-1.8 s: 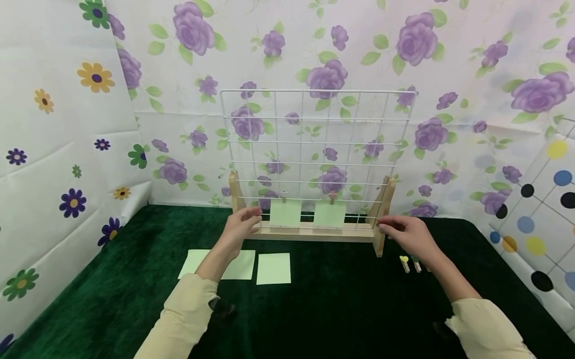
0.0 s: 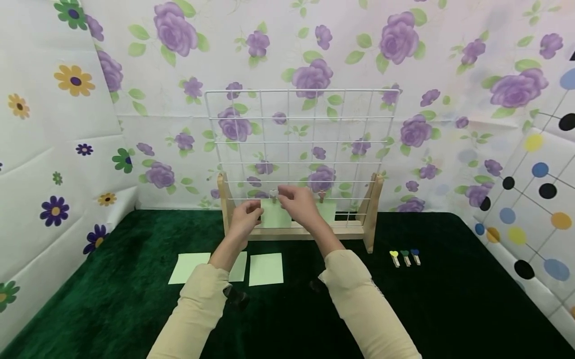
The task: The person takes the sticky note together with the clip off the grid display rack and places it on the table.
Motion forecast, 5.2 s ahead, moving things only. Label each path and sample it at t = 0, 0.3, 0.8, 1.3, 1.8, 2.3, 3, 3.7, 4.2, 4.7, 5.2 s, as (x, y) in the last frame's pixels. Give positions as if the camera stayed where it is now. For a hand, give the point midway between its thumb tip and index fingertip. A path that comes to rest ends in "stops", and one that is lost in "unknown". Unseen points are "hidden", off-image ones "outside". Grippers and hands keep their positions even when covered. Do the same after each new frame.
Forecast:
light green sticky note: (276, 213) (276, 213) (275, 214) (275, 214) (276, 214) (274, 214) (274, 220) (275, 231) (282, 245) (285, 252) (290, 258)
wooden clip with white heart: (273, 196) (273, 196) (273, 196) (273, 196) (274, 196) (273, 196) (281, 198) (299, 209) (315, 231) (345, 240) (380, 244)
left hand: (260, 204) (261, 207) (262, 209) (262, 209) (262, 209) (263, 212) (261, 214) (260, 222) (267, 232) (268, 238) (273, 243)
right hand: (275, 191) (271, 189) (268, 188) (267, 191) (267, 192) (267, 191) (275, 192) (293, 203) (309, 225) (338, 233) (370, 234)

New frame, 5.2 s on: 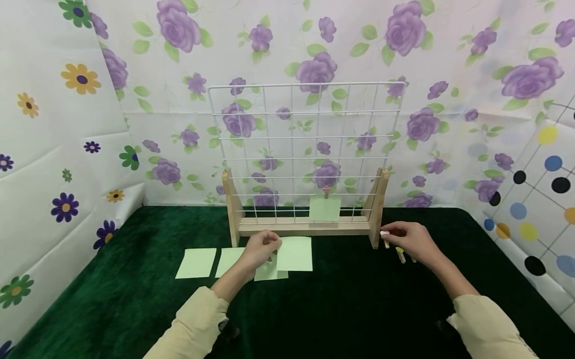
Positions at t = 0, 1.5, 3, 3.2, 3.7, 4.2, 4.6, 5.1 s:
light green sticky note: (295, 253) (308, 260) stops
wooden clip with white heart: (385, 239) (436, 251) stops
left hand: (278, 239) (290, 244) (289, 245) (289, 241) (295, 231) (301, 217) (304, 210) (305, 207)
right hand: (376, 230) (426, 243) (423, 238) (421, 236) (398, 230) (366, 223) (346, 205) (330, 190)

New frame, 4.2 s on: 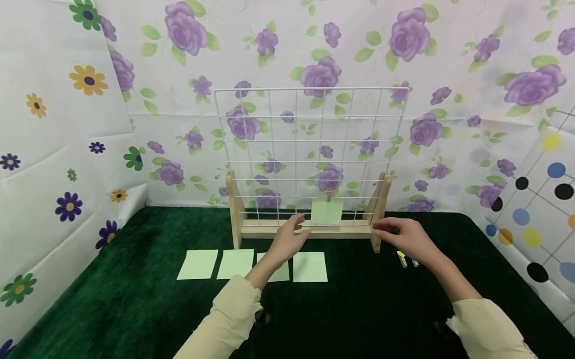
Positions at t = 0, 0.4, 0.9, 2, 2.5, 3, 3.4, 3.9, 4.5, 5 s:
light green sticky note: (326, 211) (326, 211) (326, 211) (328, 212) (328, 212) (327, 213) (327, 222) (323, 223) (324, 224) (323, 231)
wooden clip with pink heart: (329, 195) (329, 195) (329, 195) (329, 195) (329, 195) (329, 195) (329, 195) (329, 195) (328, 196) (340, 218)
left hand: (304, 220) (307, 212) (307, 210) (316, 213) (314, 215) (314, 216) (314, 224) (309, 224) (311, 226) (308, 229)
right hand: (369, 226) (348, 209) (332, 193) (323, 191) (323, 191) (323, 190) (322, 189) (322, 189) (320, 191) (333, 212)

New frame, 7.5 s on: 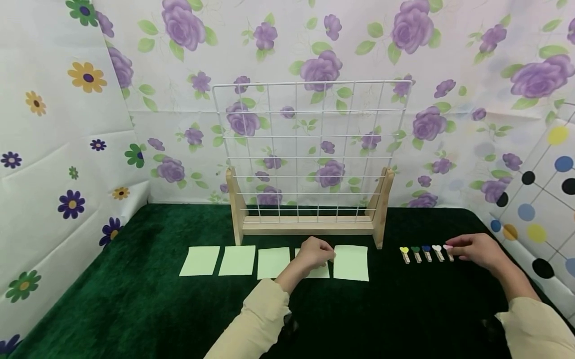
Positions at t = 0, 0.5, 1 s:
left hand: (331, 254) (328, 257) (319, 246)

